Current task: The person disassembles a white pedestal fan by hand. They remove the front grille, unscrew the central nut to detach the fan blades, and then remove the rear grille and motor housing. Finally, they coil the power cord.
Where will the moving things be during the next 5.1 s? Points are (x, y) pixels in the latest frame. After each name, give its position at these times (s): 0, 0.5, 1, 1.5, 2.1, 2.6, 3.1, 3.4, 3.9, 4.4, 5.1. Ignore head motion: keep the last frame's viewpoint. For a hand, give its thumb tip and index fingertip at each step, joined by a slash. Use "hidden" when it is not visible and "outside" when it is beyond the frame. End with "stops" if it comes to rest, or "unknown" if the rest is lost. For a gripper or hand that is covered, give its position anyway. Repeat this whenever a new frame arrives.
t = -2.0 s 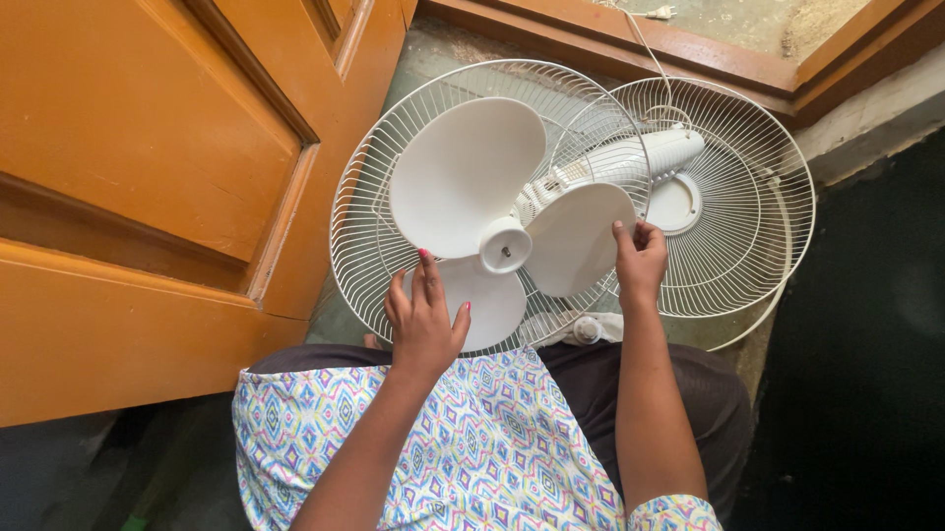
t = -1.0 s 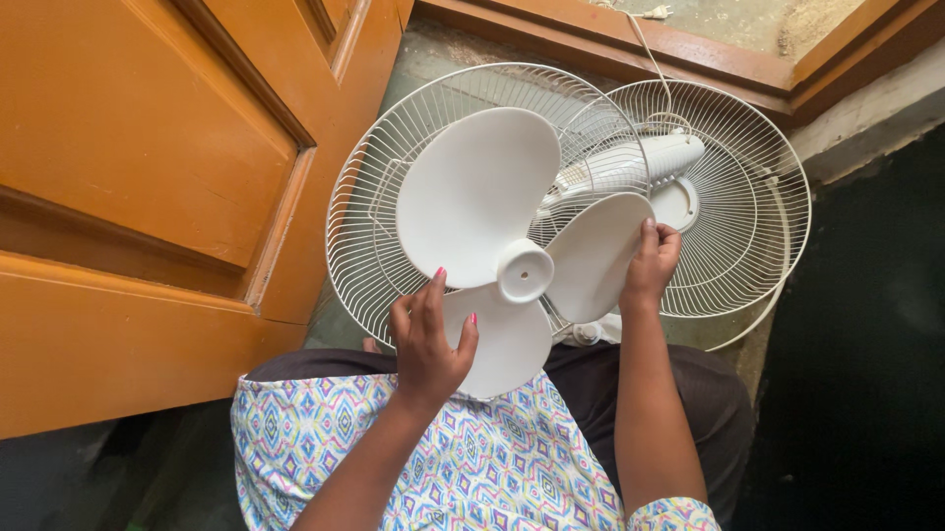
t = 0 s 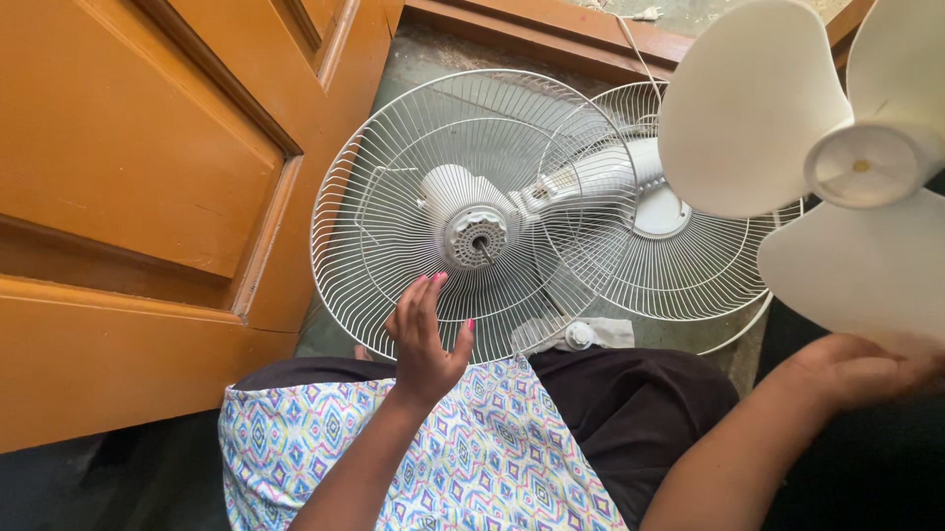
white three-blade fan propeller: (862, 165) (774, 180) (772, 201) (751, 218) (751, 204) stops
white wire rear fan grille: (475, 224) (475, 224) (475, 224) (475, 224) (475, 224) (475, 224) (467, 219) (465, 218) (465, 221) (461, 219) (457, 216)
left hand: (468, 323)/(439, 278) (470, 319)/(453, 277) (472, 318)/(455, 278) (472, 317)/(457, 277) (474, 320)/(458, 278) (325, 269)/(274, 245) (332, 269)/(296, 243) (356, 274)/(306, 247) (341, 274)/(309, 252) (343, 272)/(309, 253) (361, 277)/(311, 250)
right hand: (936, 351)/outside (883, 321)/(874, 311) (913, 332)/(903, 329) (845, 310)/(869, 307) (757, 276)/(851, 269) (513, 275)/(533, 239) (452, 264)/(472, 218) (450, 263)/(476, 222) (449, 261)/(478, 208) (455, 265)/(468, 213) (458, 264)/(453, 222)

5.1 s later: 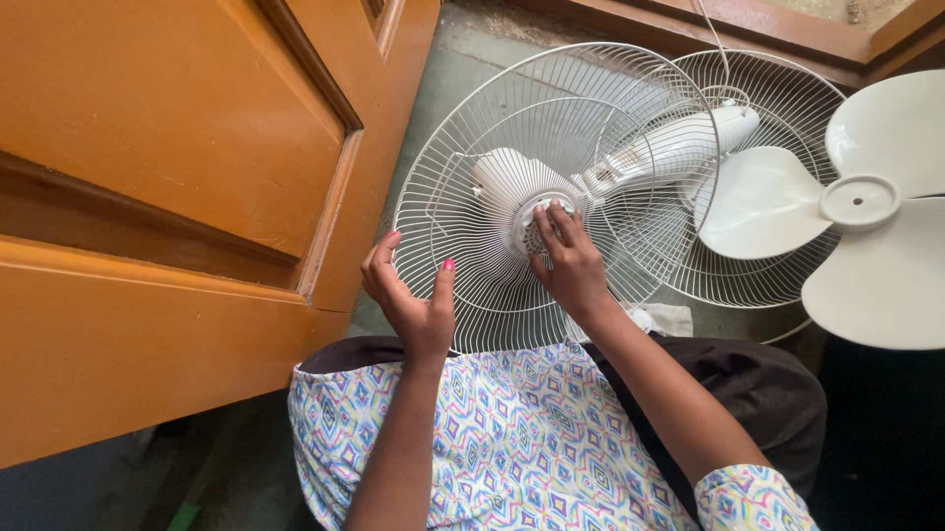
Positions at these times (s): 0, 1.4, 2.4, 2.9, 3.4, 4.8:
right hand: (533, 254)/(534, 210) (521, 264)/(530, 219) (550, 256)/(516, 254) (515, 267)/(541, 211) (527, 259)/(528, 219) (524, 254)/(552, 208)

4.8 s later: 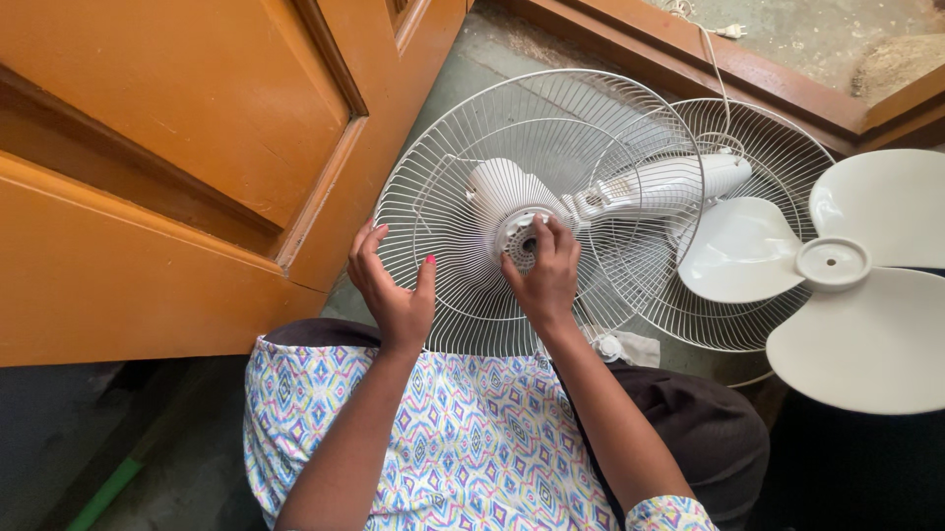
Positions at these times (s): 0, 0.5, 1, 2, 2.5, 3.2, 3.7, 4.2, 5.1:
white wire rear fan grille: (536, 221) (536, 222) (536, 221) (536, 224) (537, 226) (532, 230) stops
round white plastic lock nut: (530, 239) (529, 242) (530, 240) (529, 243) (532, 242) (531, 243) (531, 248) (526, 250) (548, 280)
left hand: (429, 260)/(385, 228) (428, 262)/(384, 231) (427, 260)/(385, 230) (429, 263)/(388, 232) (429, 265)/(390, 233) (429, 262)/(390, 232) (432, 266)/(388, 237) (438, 270)/(384, 237) (421, 283)/(373, 273)
right hand: (505, 259)/(537, 218) (515, 267)/(509, 231) (513, 268)/(538, 220) (501, 267)/(543, 222) (522, 270)/(534, 223) (506, 264)/(536, 223) (512, 278)/(515, 236) (505, 272)/(518, 232) (527, 314)/(529, 283)

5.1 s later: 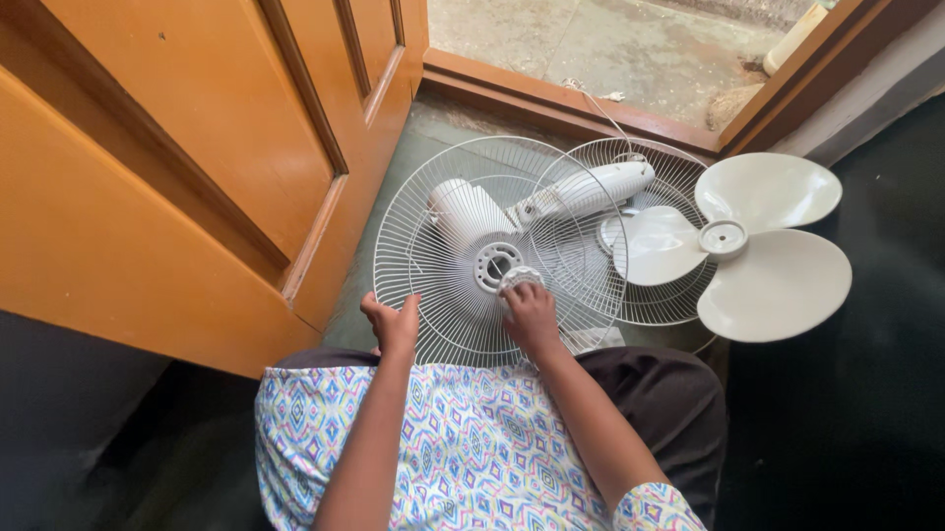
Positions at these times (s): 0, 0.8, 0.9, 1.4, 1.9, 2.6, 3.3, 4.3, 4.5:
round white plastic lock nut: (521, 283) (486, 293) (486, 294) (490, 298) (665, 253) (616, 263) stops
left hand: (417, 295)/(371, 296) (522, 337)/(467, 288) (515, 330)/(461, 286) (491, 311)/(447, 281) (469, 290)/(440, 266) (391, 268)/(378, 270) (377, 279)/(377, 281) (521, 299)/(505, 260) (517, 293)/(498, 251)
right hand: (508, 316)/(506, 288) (493, 325)/(516, 277) (492, 326)/(515, 277) (491, 317)/(518, 275) (666, 255)/(692, 251) (612, 275)/(628, 282) (625, 265)/(633, 276) (624, 265)/(629, 278) (623, 262)/(623, 272)

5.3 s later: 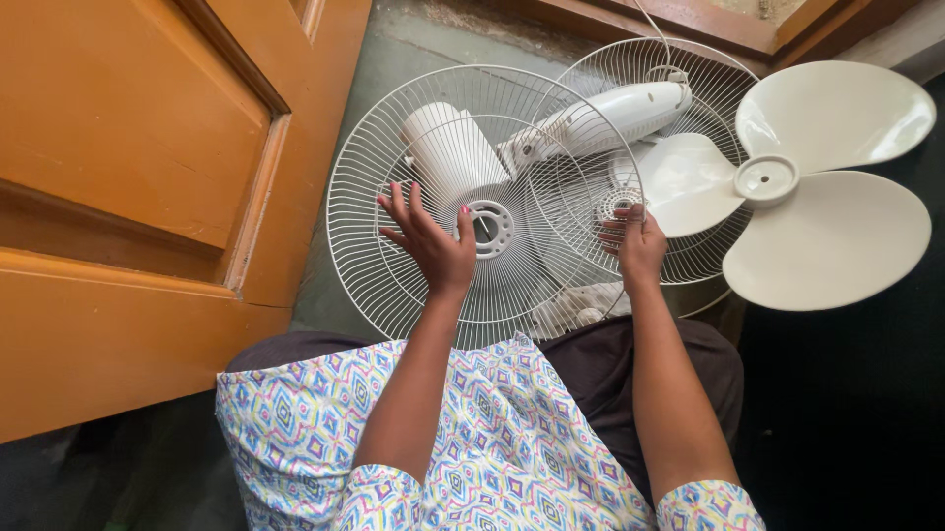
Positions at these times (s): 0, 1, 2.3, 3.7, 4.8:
white wire rear fan grille: (484, 214) (774, 80) (728, 99) (682, 144) (673, 150)
white fan motor housing and body: (526, 148) (526, 148) (536, 123) (436, 112) (460, 126)
left hand: (464, 207)/(412, 184) (453, 193)/(441, 166) (489, 189)/(490, 179) (423, 181)/(430, 184) (454, 185)/(440, 169)
right hand: (639, 205)/(616, 214) (838, 272)/(794, 243) (795, 263)/(751, 241) (773, 238)/(732, 243) (724, 232)/(720, 241)

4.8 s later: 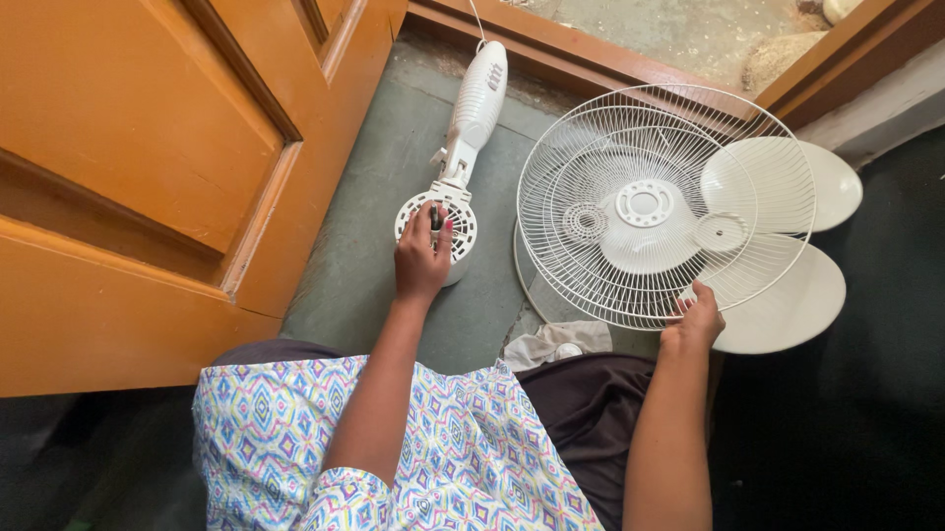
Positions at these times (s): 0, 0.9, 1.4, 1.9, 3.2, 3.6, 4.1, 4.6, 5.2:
white fan motor housing and body: (458, 167) (463, 167) (453, 197) (425, 244) (447, 218) (448, 220) (444, 210) (448, 201) (434, 223)
white power cord with plug: (477, 18) (477, 18) (477, 18) (477, 18) (477, 18) (477, 18) (473, 12) (461, 21) (421, 231)
left hand: (448, 220)/(436, 204) (475, 258)/(403, 206) (483, 292)/(414, 244) (476, 352)/(401, 308) (447, 128)/(442, 113) (459, 122)/(429, 83) (470, 109)/(440, 76) (418, 95)/(423, 103) (430, 258)/(417, 237)
right hand: (698, 283)/(695, 291) (538, 292)/(571, 272) (498, 310)/(523, 271) (442, 344)/(477, 273) (428, 324)/(437, 274) (441, 312)/(429, 290) (420, 318)/(427, 280) (416, 309)/(427, 261) (417, 314)/(431, 268)

